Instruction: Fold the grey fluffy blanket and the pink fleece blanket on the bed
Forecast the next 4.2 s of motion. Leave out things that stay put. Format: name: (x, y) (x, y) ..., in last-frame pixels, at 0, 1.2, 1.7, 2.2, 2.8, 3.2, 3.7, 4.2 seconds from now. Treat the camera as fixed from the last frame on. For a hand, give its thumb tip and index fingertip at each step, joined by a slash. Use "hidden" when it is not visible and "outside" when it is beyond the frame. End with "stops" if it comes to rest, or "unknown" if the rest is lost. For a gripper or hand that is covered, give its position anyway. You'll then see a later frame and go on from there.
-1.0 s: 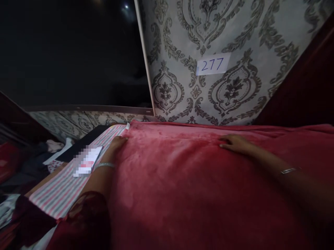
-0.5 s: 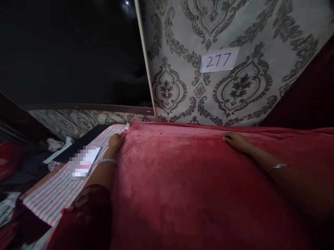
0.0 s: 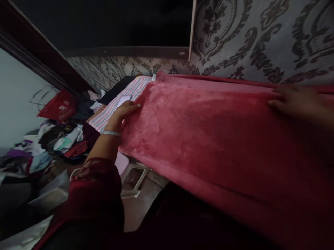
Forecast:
pink fleece blanket: (235, 146) (242, 150) (220, 136) (224, 136) (230, 142) (233, 144) (268, 155) (274, 152)
right hand: (266, 103)/(265, 99) (212, 95)/(209, 92) (217, 94)/(213, 94) (221, 84)/(217, 88) (224, 91)/(227, 94) (238, 96)/(238, 95) (212, 168)/(202, 160) (212, 175)/(203, 160)

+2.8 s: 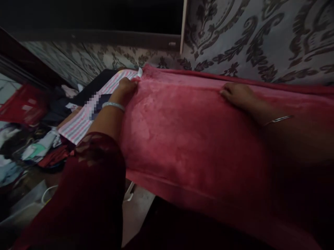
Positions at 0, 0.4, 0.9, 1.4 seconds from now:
pink fleece blanket: (224, 146) (230, 150) (271, 168) (275, 163)
left hand: (135, 84)/(132, 87) (124, 109)/(119, 106) (106, 137)/(105, 137) (101, 138)/(102, 142)
right hand: (218, 90)/(221, 93) (234, 98)/(233, 96) (211, 184)/(200, 173) (211, 189)/(201, 173)

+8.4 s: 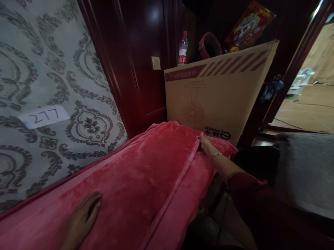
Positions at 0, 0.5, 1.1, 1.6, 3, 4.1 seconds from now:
pink fleece blanket: (130, 184) (129, 183) (131, 180) (130, 182) (128, 189) (108, 226)
left hand: (98, 203)/(101, 198) (99, 203)/(101, 199) (98, 203)/(100, 199) (99, 202)/(101, 197) (166, 191)/(172, 193) outside

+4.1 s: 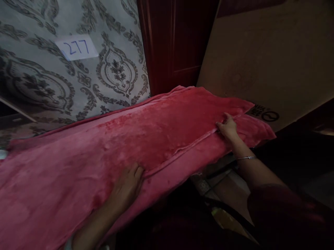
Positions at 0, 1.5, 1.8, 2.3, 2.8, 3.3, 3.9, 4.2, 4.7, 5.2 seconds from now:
pink fleece blanket: (128, 153) (129, 155) (129, 150) (132, 143) (141, 134) (145, 133) (151, 130) (153, 129) (157, 127) (156, 126)
left hand: (139, 175)/(144, 173) (117, 175)/(115, 159) (119, 181)/(119, 167) (131, 155)/(135, 144) (150, 153)/(155, 142) (164, 152)/(173, 140) (169, 152)/(177, 144) (178, 136)/(183, 125) (180, 144)/(184, 129) (180, 143)/(184, 129)
right hand: (215, 122)/(224, 114) (169, 153)/(164, 138) (167, 165)/(161, 150) (175, 125)/(173, 114) (208, 113)/(210, 106) (211, 115)/(210, 111) (201, 100)/(199, 100) (200, 92)/(197, 90) (198, 89)/(196, 88) (195, 89)/(195, 88)

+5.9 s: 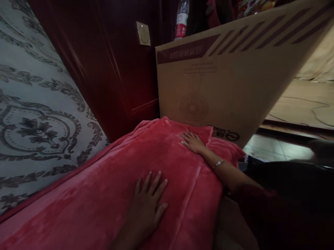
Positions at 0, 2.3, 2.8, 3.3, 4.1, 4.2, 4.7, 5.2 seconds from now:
pink fleece blanket: (128, 187) outside outside outside outside outside hidden outside

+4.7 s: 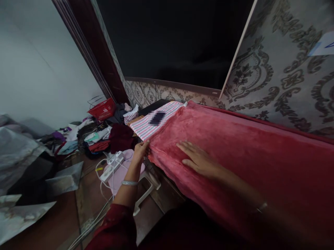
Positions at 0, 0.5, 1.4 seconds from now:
pink fleece blanket: (245, 167) (272, 179) outside
left hand: (151, 138)/(149, 146) (156, 137)/(154, 139) (293, 210)/(299, 216)
right hand: (182, 160)/(177, 146) (169, 173)/(165, 155) (303, 160)/(289, 151)

